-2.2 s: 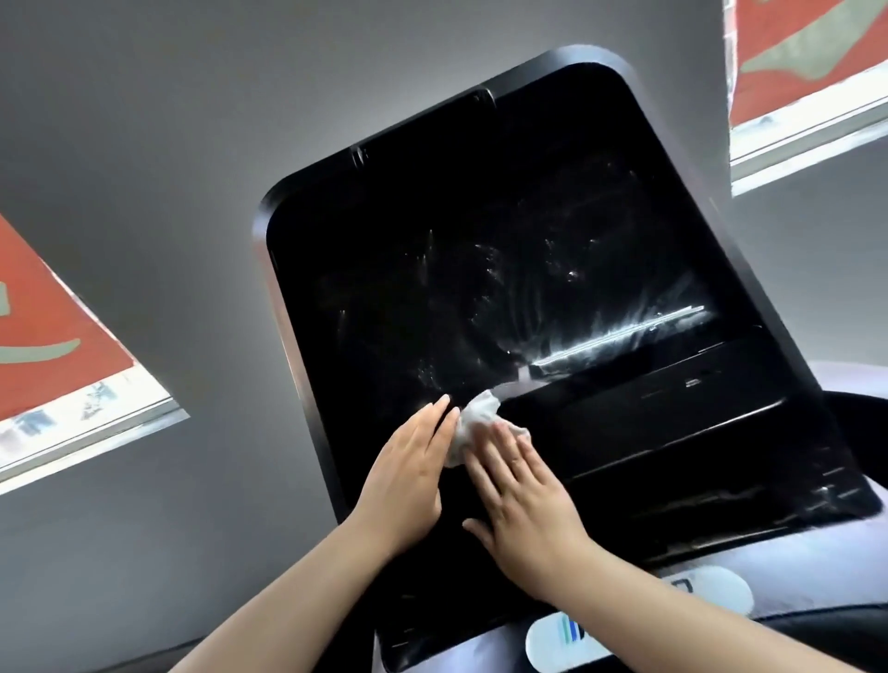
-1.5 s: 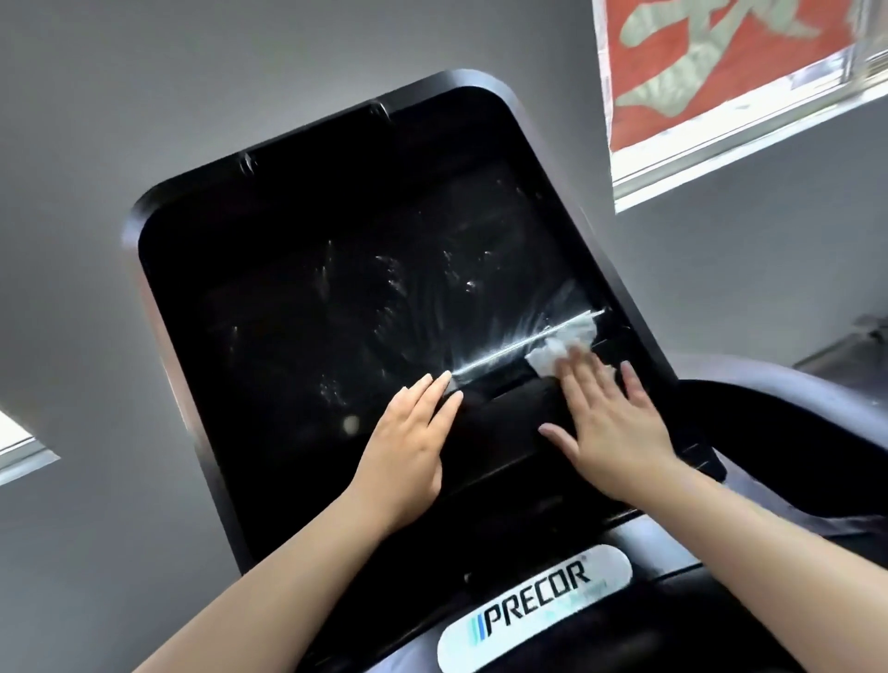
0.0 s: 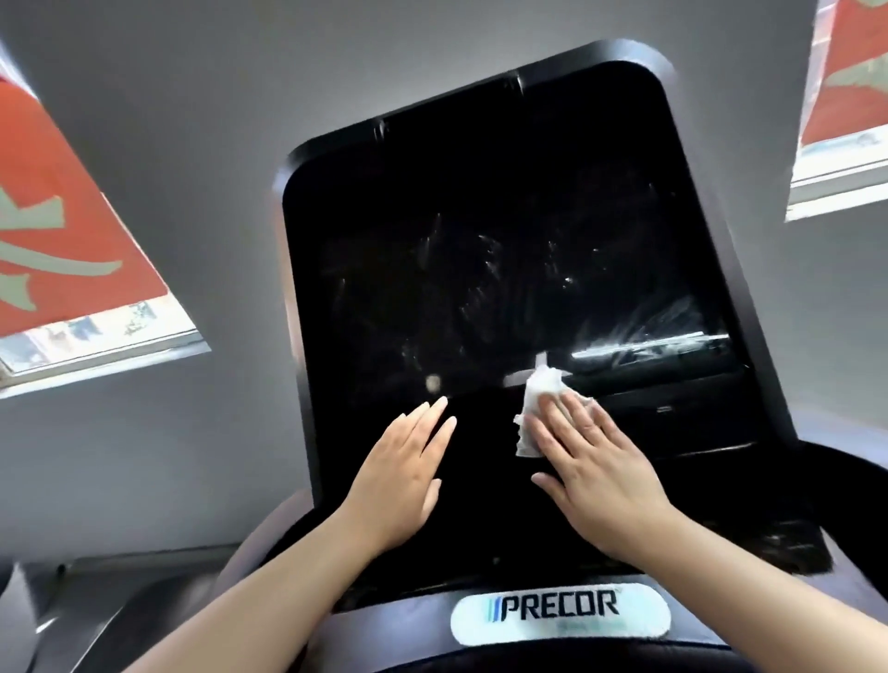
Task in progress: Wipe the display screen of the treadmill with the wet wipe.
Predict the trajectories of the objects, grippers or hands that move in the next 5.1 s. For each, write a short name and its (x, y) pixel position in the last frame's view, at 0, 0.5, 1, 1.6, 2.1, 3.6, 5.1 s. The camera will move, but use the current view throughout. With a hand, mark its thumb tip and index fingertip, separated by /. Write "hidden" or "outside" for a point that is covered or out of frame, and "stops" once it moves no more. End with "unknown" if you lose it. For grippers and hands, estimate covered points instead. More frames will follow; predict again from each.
white wet wipe: (544, 407) (349, 421) (304, 260) (299, 174) (292, 151) (452, 82) (545, 59)
left hand: (433, 506)/(446, 423) (320, 422)/(319, 365) (290, 299)/(283, 253) (300, 213)/(271, 172) (303, 218)/(301, 201) (375, 142)/(393, 102) (480, 144)/(507, 83)
right hand: (532, 453)/(543, 409) (334, 486)/(356, 460) (283, 298)/(297, 256) (301, 215)/(293, 173) (276, 170)/(275, 153) (439, 103)/(443, 73) (538, 93)/(537, 50)

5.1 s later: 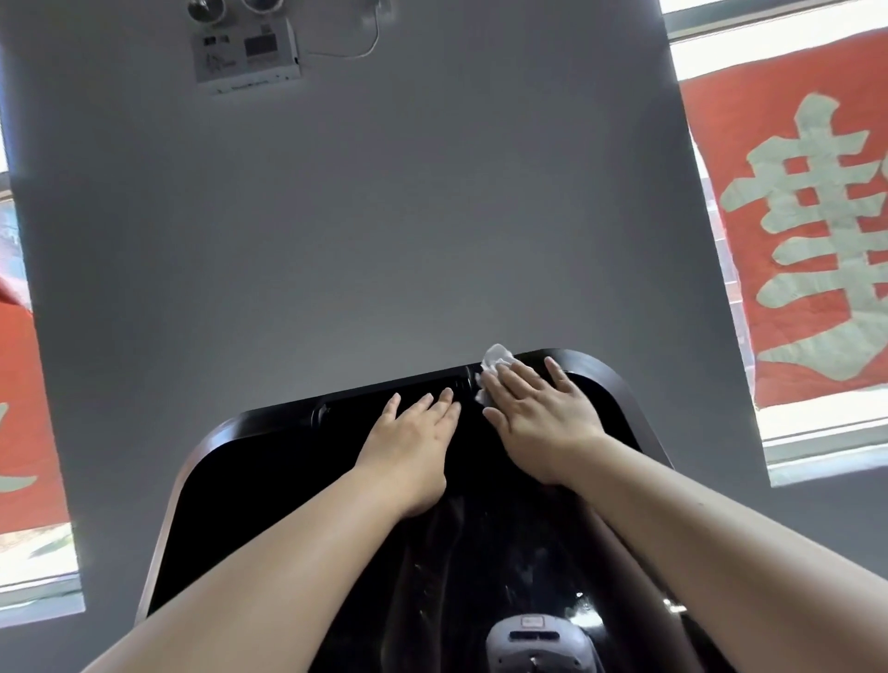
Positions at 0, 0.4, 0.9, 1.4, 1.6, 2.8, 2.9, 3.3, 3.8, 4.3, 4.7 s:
white wet wipe: (495, 368) (572, 356) (550, 349) (569, 351) (619, 386) (643, 428) (648, 436) (730, 585) outside (729, 589) outside
left hand: (426, 446)/(458, 385) (424, 446)/(459, 387) (425, 446)/(461, 386) (424, 447)/(458, 387) (425, 447)/(460, 386) (488, 475)/(502, 411) (519, 496)/(524, 432) outside/(610, 612) outside outside outside
right hand: (489, 400)/(488, 357) (556, 385)/(557, 348) (530, 378)/(530, 348) (544, 365)/(558, 342) (589, 413)/(606, 369) (608, 476)/(637, 414) (613, 496)/(642, 425) outside/(717, 560) outside outside/(713, 577) outside

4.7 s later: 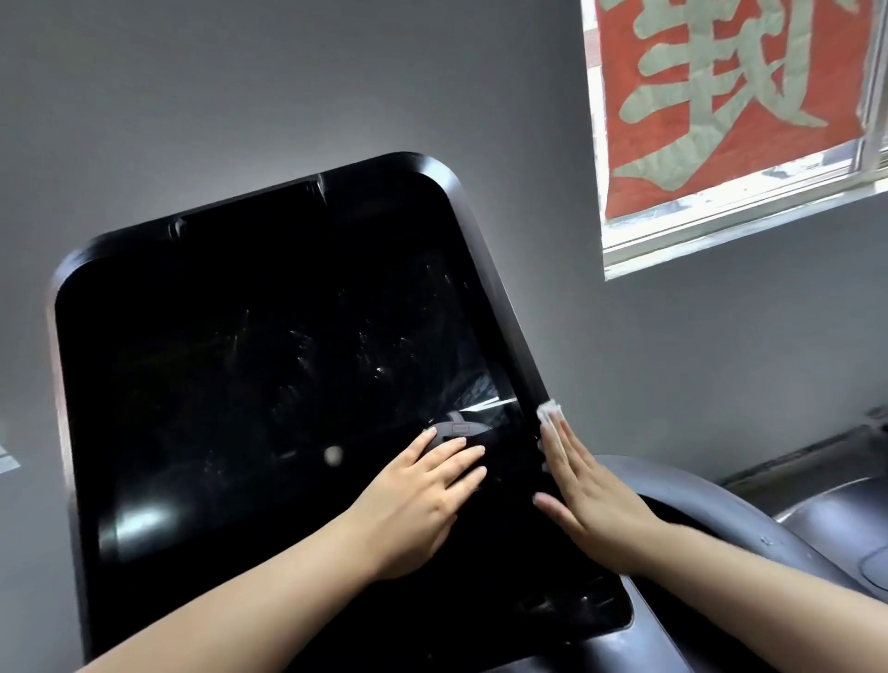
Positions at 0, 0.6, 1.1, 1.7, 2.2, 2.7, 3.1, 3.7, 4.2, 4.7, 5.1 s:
white wet wipe: (549, 418) (545, 479) (533, 437) (473, 457) (463, 481) (417, 494) (268, 550) (148, 616) (114, 589) (95, 440) (128, 439)
left hand: (446, 514)/(462, 479) (434, 509)/(453, 477) (392, 547)/(416, 511) (328, 590)/(364, 546) (323, 592)/(361, 554) (292, 616)/(334, 568) (187, 657)/(237, 601) outside/(113, 628) (17, 622)/(68, 563) (35, 518)/(79, 459) (60, 492)/(67, 423)
right hand: (536, 498)/(546, 412) (545, 554)/(537, 478) (526, 512)/(530, 443) (440, 527)/(468, 462) (459, 550)/(474, 479) (415, 572)/(422, 498) (269, 650)/(274, 563) outside/(164, 647) outside/(130, 614) (114, 494)/(85, 450) (132, 432)/(105, 390)

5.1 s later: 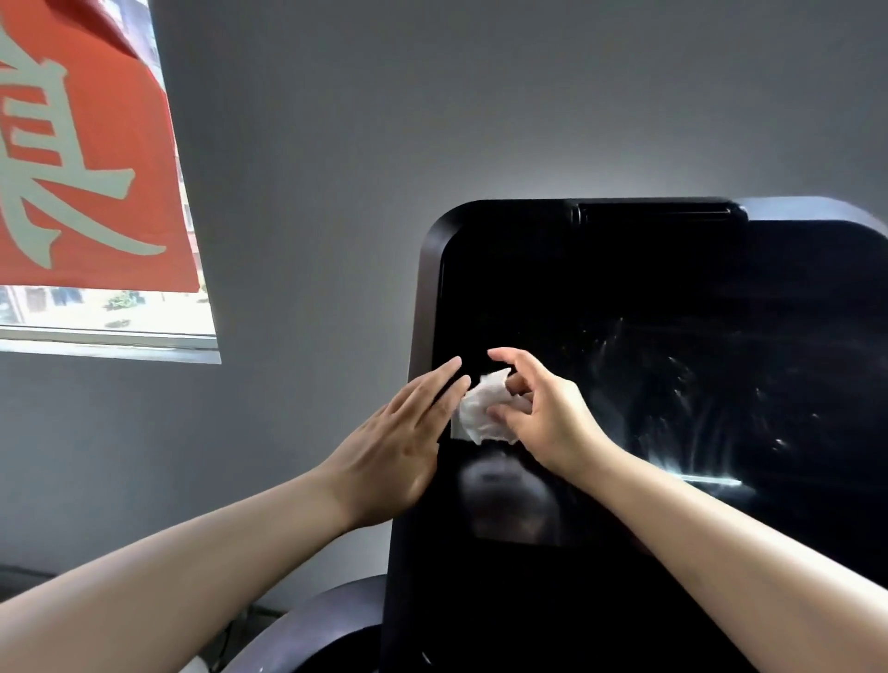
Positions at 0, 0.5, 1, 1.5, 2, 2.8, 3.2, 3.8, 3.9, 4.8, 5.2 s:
white wet wipe: (488, 408) (507, 354) (526, 417) (507, 284) (497, 407) (574, 414) (569, 291) (555, 367) (567, 398) (534, 493) (542, 507)
left hand: (429, 438)/(459, 373) (523, 419)/(509, 351) (537, 482)/(494, 457) (536, 339)/(512, 288) (519, 463)/(491, 414) (575, 449)/(571, 408) (587, 316)/(579, 272) (569, 411)/(559, 346) (588, 457)/(575, 389) (524, 513)/(526, 483) (471, 414)/(498, 388)
right hand: (494, 403)/(483, 351) (556, 435)/(560, 397) (579, 421)/(585, 394) (580, 426)/(585, 394) (580, 426)/(583, 396) (625, 460)/(617, 417) (659, 476)/(651, 442) (636, 467)/(635, 427) (634, 467)/(633, 427) (555, 545)/(541, 472) (559, 567)/(544, 507)

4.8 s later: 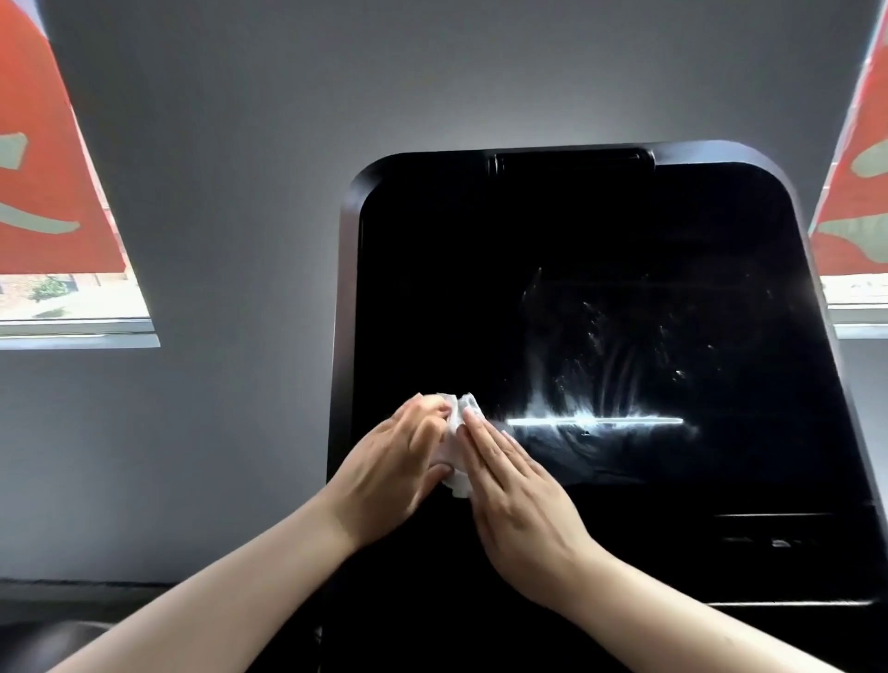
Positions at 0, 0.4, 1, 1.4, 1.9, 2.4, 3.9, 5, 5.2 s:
white wet wipe: (458, 440) (469, 453) (486, 453) (489, 451) (508, 407) (522, 328) (578, 221) (477, 295) (598, 249)
left hand: (449, 459)/(449, 431) (396, 371)/(421, 344) (413, 373)/(423, 350) (415, 376)/(426, 352) (413, 377)/(427, 354) (409, 369)/(421, 343) (409, 365)/(411, 334) stops
right hand: (478, 484)/(464, 420) (483, 505)/(473, 453) (488, 510)/(490, 446) (479, 501)/(499, 450) (493, 430)/(521, 417) (491, 352)/(515, 316) (550, 239)/(572, 207) (468, 334)/(471, 293) (582, 271)/(600, 237)

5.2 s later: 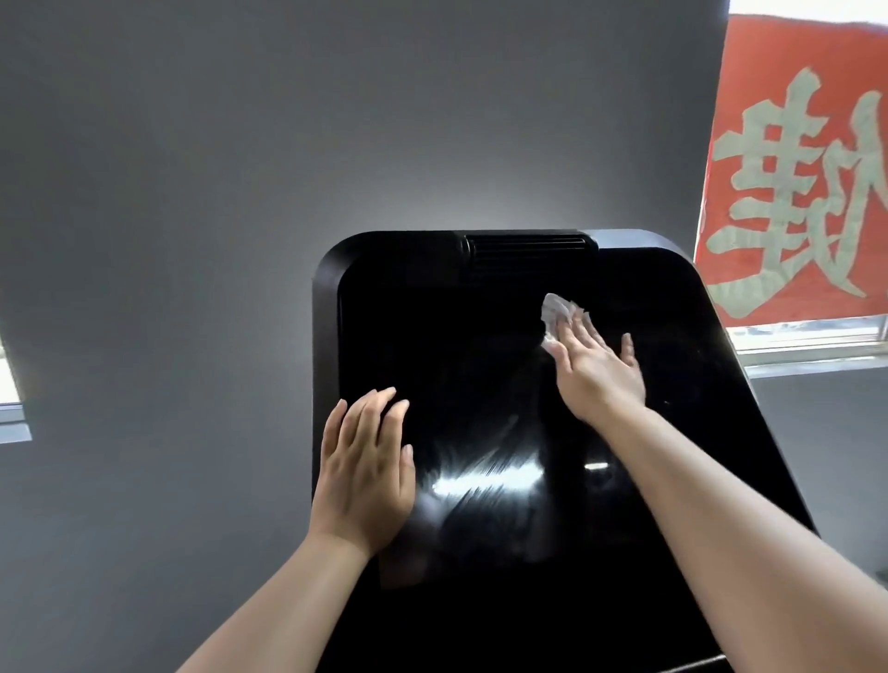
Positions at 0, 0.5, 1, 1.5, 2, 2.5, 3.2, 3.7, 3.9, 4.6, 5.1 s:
white wet wipe: (563, 319) (567, 347) (505, 401) (459, 491) (430, 539) (484, 421) (465, 389) (497, 418) (513, 545) (546, 412) (536, 469)
left hand: (401, 444)/(398, 407) (401, 447)/(401, 407) (402, 448)/(402, 411) (405, 448)/(403, 412) (404, 446)/(401, 410) (404, 449)/(400, 413) (403, 446)/(399, 410) (454, 490)/(465, 443) (491, 538)/(475, 465) (508, 567)/(502, 419) (504, 569)/(503, 425)
right hand: (554, 340)/(562, 308) (549, 362)/(555, 333) (501, 441)/(497, 396) (457, 566)/(448, 497) (439, 592)/(410, 553) (502, 425)/(490, 410) (468, 445)/(469, 393) (500, 480)/(489, 418) (565, 606)/(515, 546) (556, 475)/(539, 418) (548, 540)/(516, 475)

